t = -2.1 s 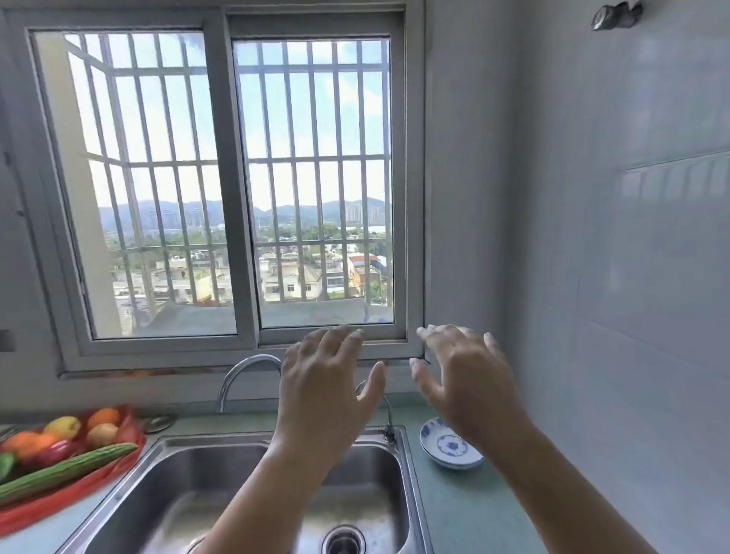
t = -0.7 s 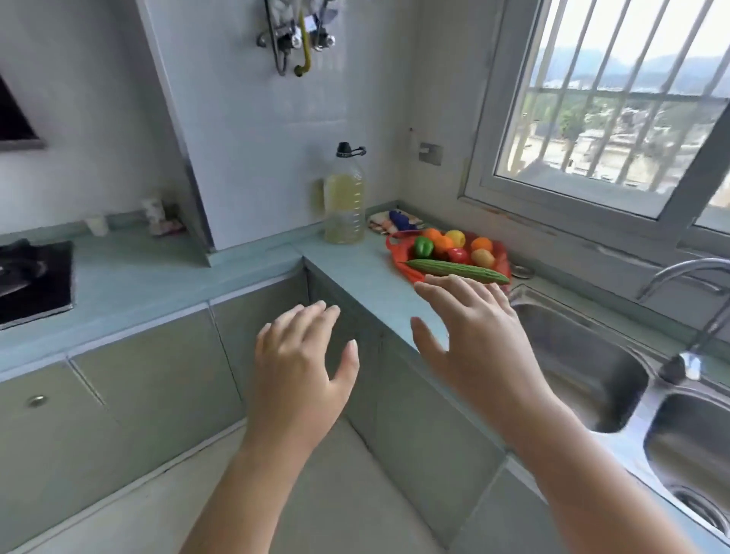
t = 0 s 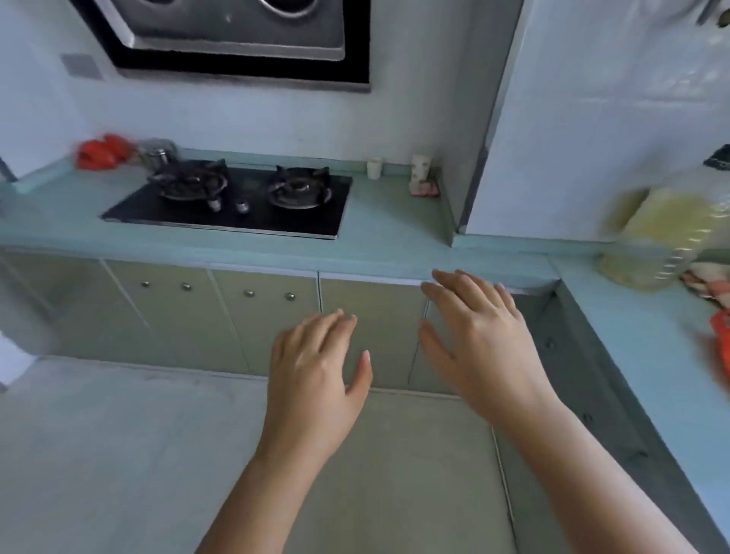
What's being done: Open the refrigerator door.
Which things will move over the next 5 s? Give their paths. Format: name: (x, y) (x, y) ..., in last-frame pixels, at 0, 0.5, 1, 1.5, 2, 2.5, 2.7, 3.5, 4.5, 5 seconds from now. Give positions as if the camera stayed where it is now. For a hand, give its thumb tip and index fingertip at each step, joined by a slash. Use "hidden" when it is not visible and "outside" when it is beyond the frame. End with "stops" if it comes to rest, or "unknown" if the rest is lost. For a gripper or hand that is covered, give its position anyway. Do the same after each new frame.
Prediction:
left hand: (359, 348)/(348, 323) (177, 368)/(155, 359) outside unknown
right hand: (430, 321)/(431, 294) (229, 303)/(224, 284) outside unknown

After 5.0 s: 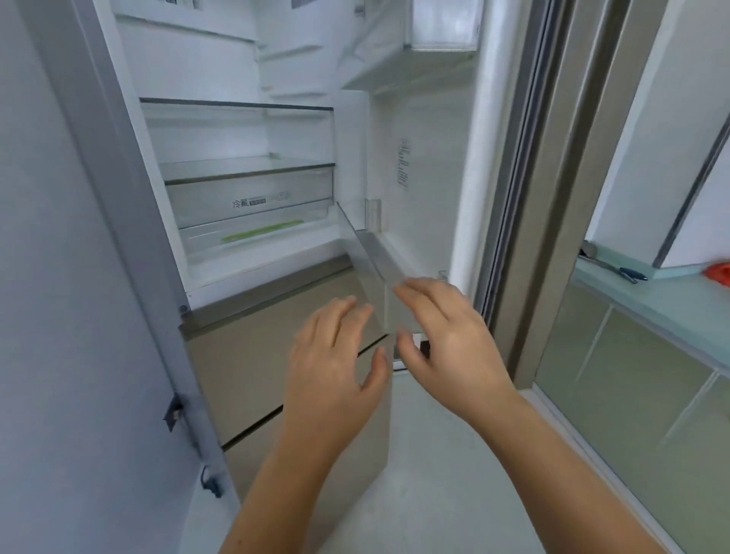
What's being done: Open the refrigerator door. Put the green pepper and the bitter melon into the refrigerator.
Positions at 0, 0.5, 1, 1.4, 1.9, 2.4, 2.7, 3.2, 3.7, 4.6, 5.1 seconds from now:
upper refrigerator door: (479, 160) (503, 176) (518, 157) (516, 140) (505, 135) (510, 152) (510, 152) hidden hidden hidden hidden
left hand: (376, 343)/(364, 307) (411, 338)/(400, 309) (496, 284)/(490, 263) (533, 244)/(528, 229) (540, 235)/(534, 224) (582, 240)/(583, 228) (666, 278)/(680, 267) outside unknown
right hand: (401, 321)/(400, 285) (425, 306)/(436, 263) (530, 273)/(539, 249) (559, 247)/(565, 230) (568, 229)/(570, 217) (609, 235)/(616, 227) (704, 291)/(724, 290) outside unknown

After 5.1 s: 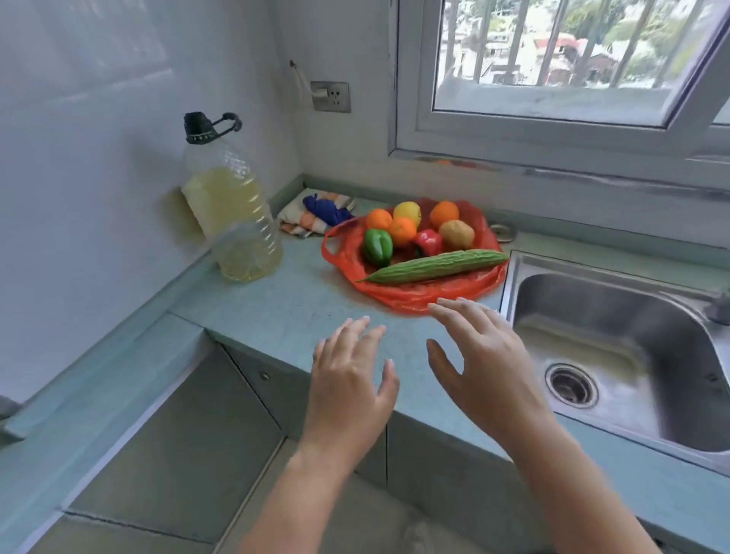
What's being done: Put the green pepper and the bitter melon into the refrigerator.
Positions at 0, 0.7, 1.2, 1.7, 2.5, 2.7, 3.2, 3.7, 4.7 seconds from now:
green bell pepper: (378, 247) (378, 247) (378, 247) (378, 247) (380, 244) (377, 235) (388, 196) (465, 235) hidden
long green bitter melon: (436, 266) (436, 266) (436, 266) (436, 266) (435, 266) (436, 261) (461, 251) (536, 281) hidden
left hand: (390, 359)/(382, 328) (377, 241)/(370, 240) (381, 242)/(373, 228) (388, 247)/(377, 226) (392, 256)/(376, 224) (390, 247)/(370, 215) (401, 216)/(380, 172) (468, 260)/(473, 208) unknown
right hand: (431, 338)/(433, 307) (419, 260)/(420, 244) (428, 269)/(430, 251) (431, 279)/(430, 259) (436, 280)/(428, 258) (436, 274)/(427, 252) (454, 260)/(459, 242) (522, 303)/(545, 286) unknown

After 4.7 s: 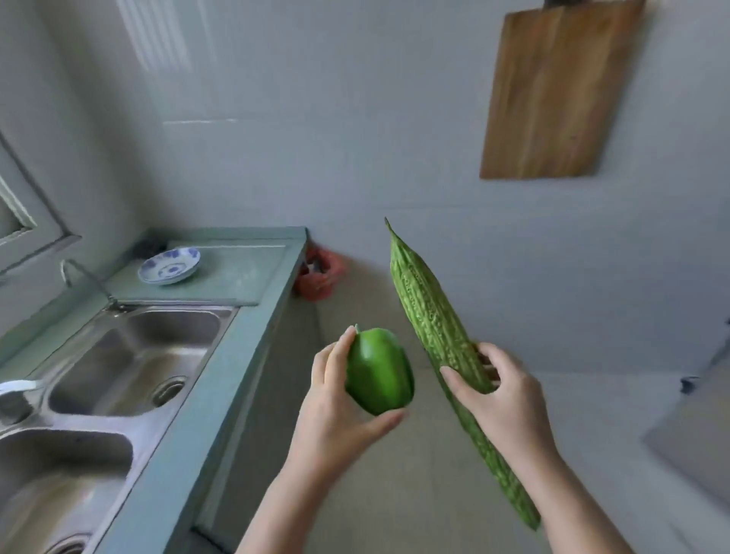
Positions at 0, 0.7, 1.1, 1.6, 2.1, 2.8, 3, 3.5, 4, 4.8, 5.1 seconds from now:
green bell pepper: (378, 370) (599, 251) (729, 231) outside outside outside outside outside outside outside outside
long green bitter melon: (456, 366) (680, 262) outside outside outside outside outside outside outside outside outside
left hand: (407, 418)/(364, 329) (611, 283)/(603, 219) outside outside outside outside outside outside outside outside outside
right hand: (442, 374)/(456, 353) (664, 267)/(687, 256) outside outside outside outside outside outside outside outside outside

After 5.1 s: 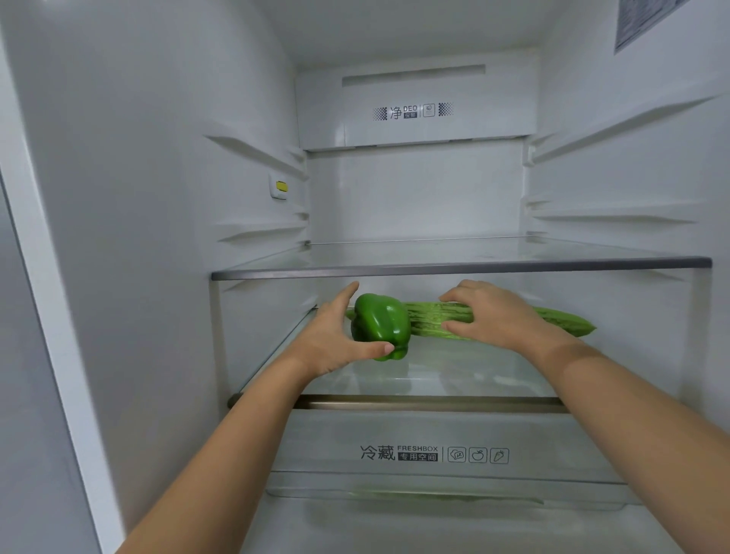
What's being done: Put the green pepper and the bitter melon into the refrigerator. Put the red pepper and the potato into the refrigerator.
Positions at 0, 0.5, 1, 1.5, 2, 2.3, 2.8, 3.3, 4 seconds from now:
long green bitter melon: (468, 320) (449, 342) (449, 342) (449, 342) hidden hidden hidden hidden hidden
left hand: (393, 346)/(358, 279) (357, 369)/(342, 326) outside/(279, 506) outside unknown
right hand: (438, 317)/(435, 289) (414, 345)/(420, 324) outside/(346, 514) outside unknown

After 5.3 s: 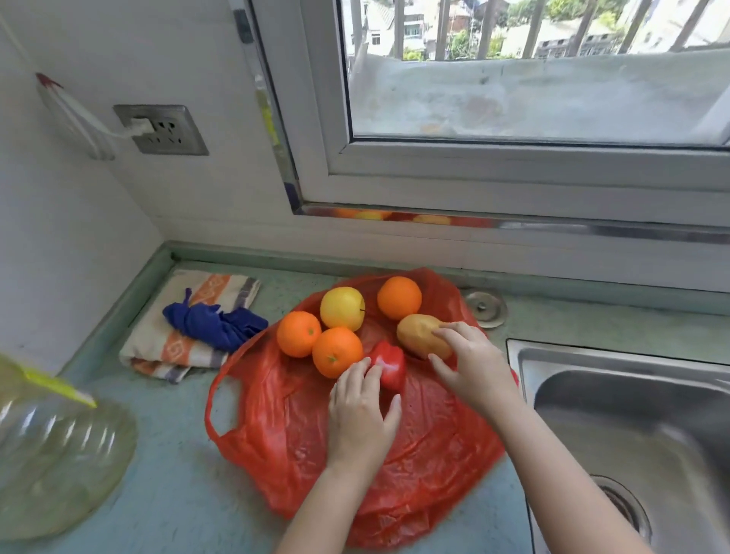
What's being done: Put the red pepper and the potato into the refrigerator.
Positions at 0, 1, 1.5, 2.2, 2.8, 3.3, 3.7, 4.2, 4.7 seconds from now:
red bell pepper: (387, 366) (391, 362) (382, 371) (407, 488) hidden hidden hidden hidden hidden
yellow-brown potato: (424, 336) (422, 331) (433, 342) (542, 529) hidden hidden hidden hidden hidden
left hand: (399, 396)/(381, 369) (414, 389)/(381, 346) (405, 394)/(366, 344) outside/(396, 458) unknown
right hand: (433, 360)/(436, 336) (417, 352)/(423, 313) (421, 362)/(436, 316) (496, 548)/(561, 472) unknown

